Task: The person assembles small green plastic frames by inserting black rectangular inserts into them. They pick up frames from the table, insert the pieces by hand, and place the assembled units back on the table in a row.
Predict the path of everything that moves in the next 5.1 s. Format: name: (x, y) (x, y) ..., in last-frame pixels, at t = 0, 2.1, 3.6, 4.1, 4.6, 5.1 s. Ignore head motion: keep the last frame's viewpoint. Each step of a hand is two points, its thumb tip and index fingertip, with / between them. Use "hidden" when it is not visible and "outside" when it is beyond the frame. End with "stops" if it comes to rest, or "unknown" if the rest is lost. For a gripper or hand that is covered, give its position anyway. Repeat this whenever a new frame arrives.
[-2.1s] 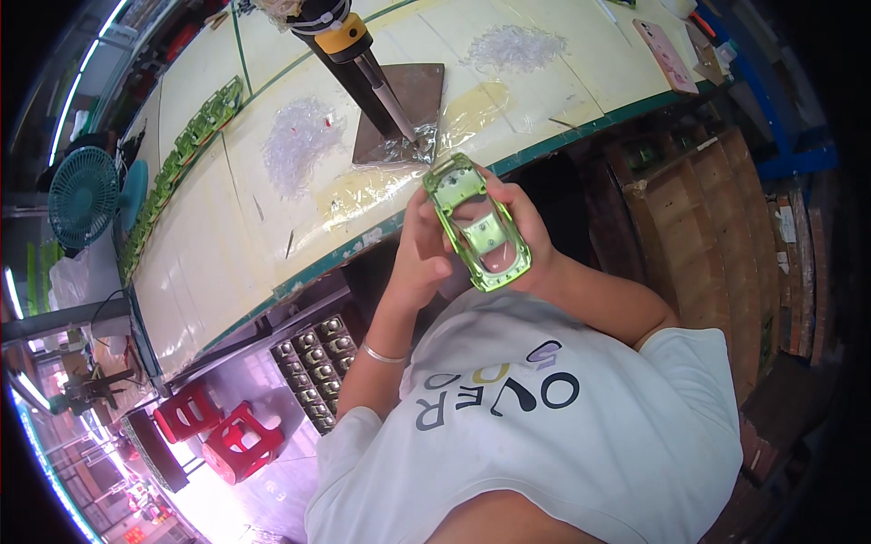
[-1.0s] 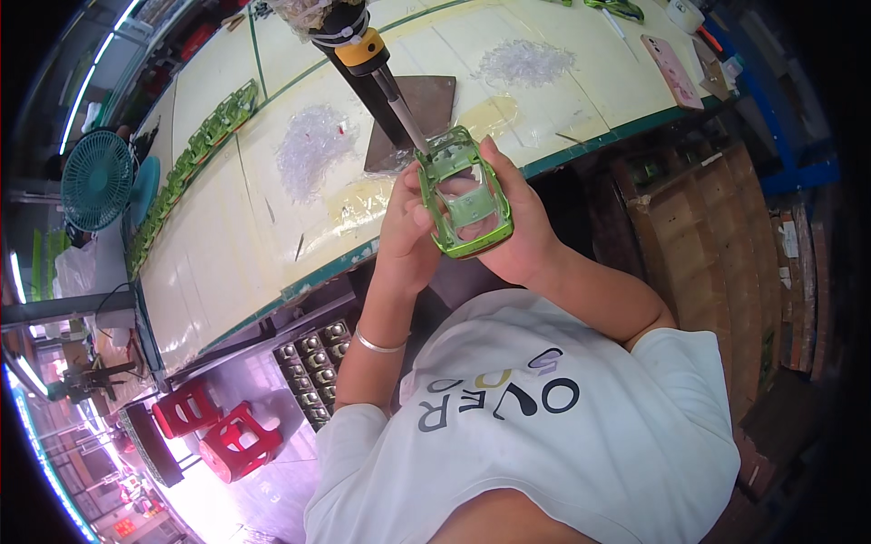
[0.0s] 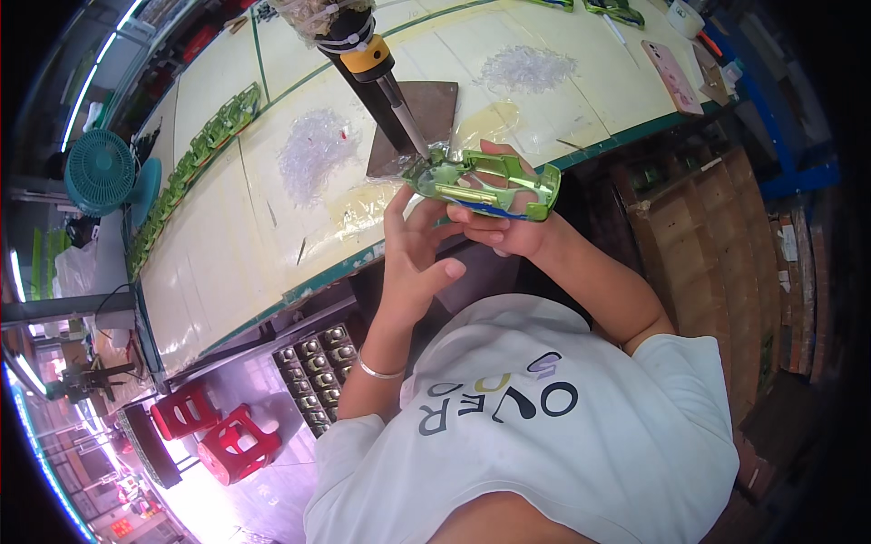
green toy car shell: (483, 186) (507, 225) (623, 15) stops
green toy car shell: hidden hidden (232, 112) (249, 108) (250, 119) (266, 221)
bunch of green toy car shells: hidden hidden (200, 141) (215, 137) (213, 151) (224, 250)
left hand: (464, 265)/(416, 178) (461, 283)/(447, 228) (281, 208)/(276, 209) (254, 108)/(221, 118) (252, 143)/(231, 143) (271, 245)/(245, 240)
right hand: (488, 142)/(447, 174) (517, 182)/(478, 207) (572, 32)/(564, 19) (602, 52)/(601, 47) stops

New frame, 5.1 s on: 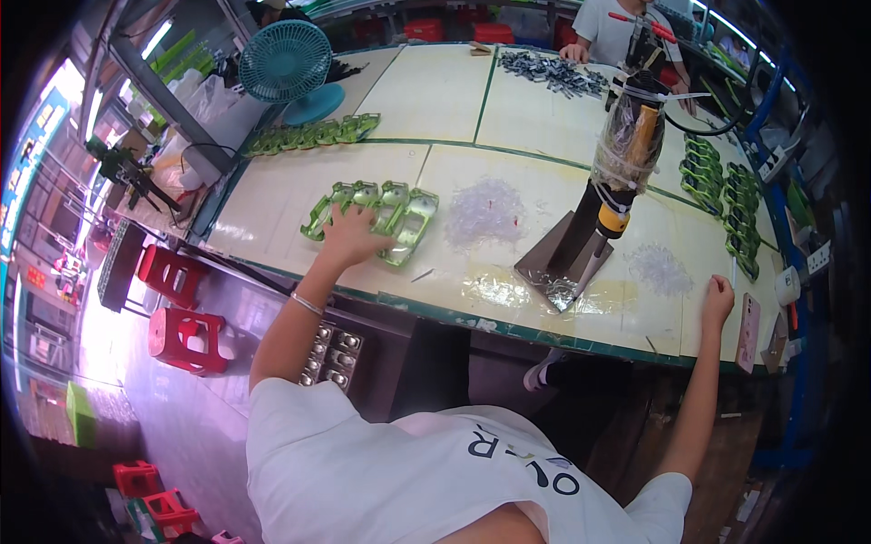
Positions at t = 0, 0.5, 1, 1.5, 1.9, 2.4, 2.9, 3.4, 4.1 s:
green toy car shell: (410, 227) (415, 244) stops
green toy car shell: (363, 126) (363, 126) (358, 126) (373, 131) (439, 161) (453, 168) stops
bunch of green toy car shells: (324, 133) (324, 133) (324, 133) (332, 134) (389, 153) (400, 159) stops
bunch of green toy car shells: (271, 141) (271, 141) (271, 141) (271, 141) (271, 141) (271, 141) (277, 139) (280, 143) (338, 153)
left hand: (392, 245)/(373, 221) (360, 159)/(336, 152) (363, 127)/(330, 110) (366, 139)/(346, 121) (433, 167)/(410, 141) (333, 132)/(312, 125) (277, 141)/(255, 134) (282, 154)/(261, 149) (350, 161)/(330, 148)
right hand: (714, 279)/(714, 275) (718, 284)/(717, 281) (722, 288)/(722, 288) (721, 288)/(721, 288) (717, 282)/(718, 282) (723, 286)/(723, 285) (736, 300)/(735, 296) (732, 303)/(735, 299) (720, 285)/(721, 285)

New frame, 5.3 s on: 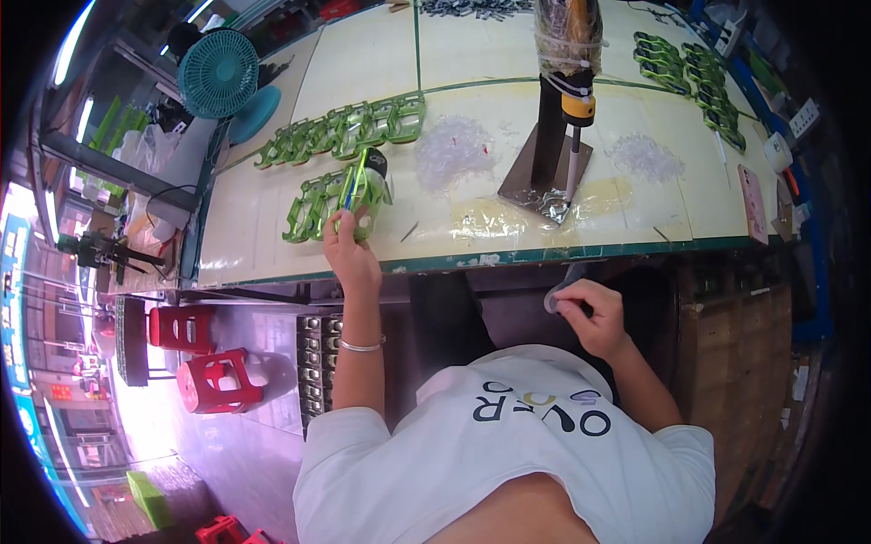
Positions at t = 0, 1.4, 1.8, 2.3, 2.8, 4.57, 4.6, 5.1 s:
green toy car shell: (362, 190) (601, 321) (609, 314) (601, 315) (599, 314) (592, 298) (593, 296) (601, 294)
left hand: (347, 213)/(351, 208) (397, 203)/(395, 200) (460, 229)/(458, 224) (425, 221)/(421, 220) (389, 174)/(382, 172) (436, 218)/(435, 215) (437, 222)/(436, 219) (492, 263)/(499, 255)
right hand: (564, 303)/(561, 297) (606, 341)/(578, 314) (591, 354)/(589, 292) (589, 350)/(585, 294) (587, 346)/(584, 296) (578, 334)/(578, 283) (578, 333)/(578, 279) (589, 333)/(585, 277)

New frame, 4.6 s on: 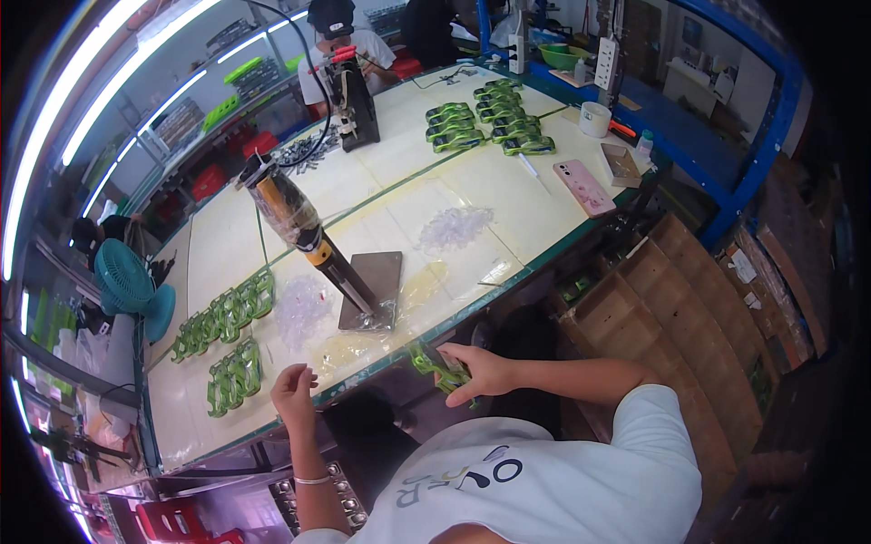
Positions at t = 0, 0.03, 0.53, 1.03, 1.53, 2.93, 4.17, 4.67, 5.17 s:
green toy car shell: (444, 371) (443, 369) (452, 364) (453, 366) (460, 350) (458, 358) (471, 408) (478, 409) (465, 398)
small clear plastic piece: hidden hidden (358, 383) (411, 389) (432, 380) (438, 358) hidden hidden hidden
left hand: (306, 365)/(306, 363) (308, 368)/(308, 366) (354, 383)/(358, 375) (406, 388)/(408, 383) (428, 384)/(429, 372) (448, 384)/(440, 356) (435, 399)/(453, 392) (444, 401)/(461, 394) (439, 387)/(455, 380)
right hand: (450, 404)/(433, 364) (449, 403)/(431, 361) (463, 397)/(441, 355) (467, 399)/(447, 359) (470, 384)/(455, 338) (475, 383)/(462, 344) (502, 216)/(503, 212) (502, 223)/(500, 220) (499, 232)/(502, 235)

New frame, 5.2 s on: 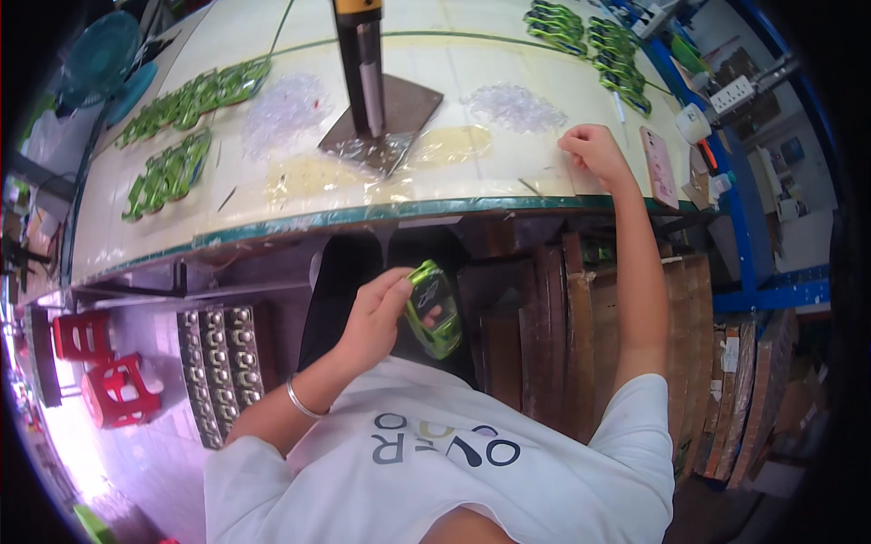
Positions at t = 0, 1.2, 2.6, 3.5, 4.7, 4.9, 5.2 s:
green toy car shell: (433, 310) (446, 313) (432, 225) (425, 190) (428, 176) (430, 171) (431, 169)
small clear plastic piece: (559, 141) (471, 288) hidden hidden hidden hidden hidden
left hand: (410, 281)/(430, 281) (440, 301)/(452, 296) (405, 254)/(407, 180) (385, 194)/(399, 143) (399, 279)/(358, 154) (398, 289)/(357, 152) (398, 296)/(359, 152)
right hand: (558, 145)/(558, 150) (483, 296)/(484, 287) (456, 181)/(398, 188) (460, 136)/(378, 149) (459, 129)/(398, 162) (461, 125)/(391, 155) (464, 125)/(390, 151)

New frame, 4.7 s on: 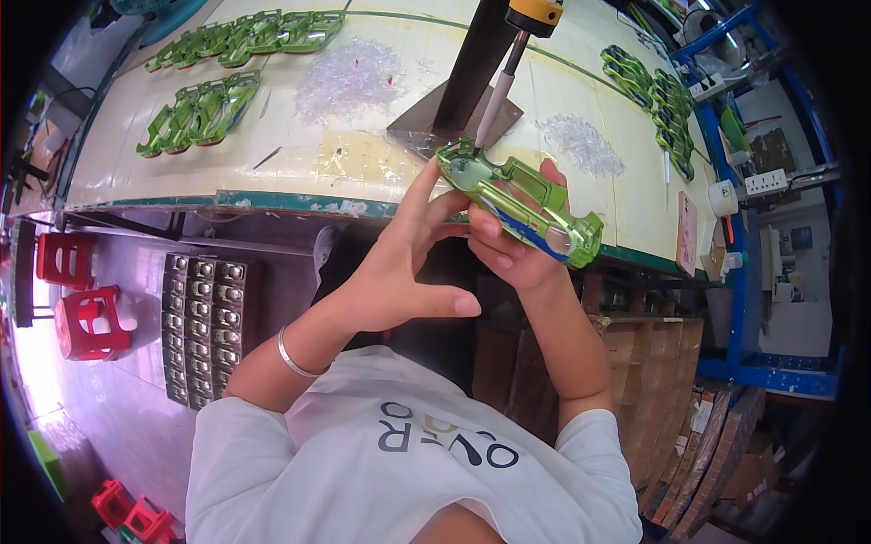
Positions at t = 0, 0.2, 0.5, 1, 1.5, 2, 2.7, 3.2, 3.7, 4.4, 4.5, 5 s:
green toy car shell: (519, 203) (524, 199) (527, 198) (528, 196) (552, 239) (626, 122) (637, 129) stops
green toy car shell: (312, 33) (312, 33) (312, 33) (312, 33) (312, 33) (312, 33) (327, 12) (443, 288) (495, 289) (482, 275) (482, 278) (485, 293)
small clear plastic piece: hidden hidden hidden hidden hidden hidden hidden hidden hidden (433, 267) (461, 285) (477, 290)
left hand: (484, 308)/(446, 153) (485, 320)/(448, 152) (487, 329)/(451, 153) (486, 331)/(449, 152) (438, 310)/(444, 224) (372, 125)/(367, 114) (321, 4)/(328, 13) (391, 224)/(396, 226) (311, 135)/(312, 134) (422, 272)/(435, 246) (451, 293)/(464, 269) (463, 310)/(481, 283)
right hand: (550, 160)/(493, 179) (553, 158)/(490, 170) (555, 158)/(490, 166) (557, 156)/(494, 166) (585, 201)/(536, 199) (627, 138)/(635, 119) (593, 209)/(601, 188) (441, 298)/(416, 251) (497, 293)/(476, 260) (471, 317)/(498, 249) (472, 318)/(500, 251) (470, 327)/(501, 261)

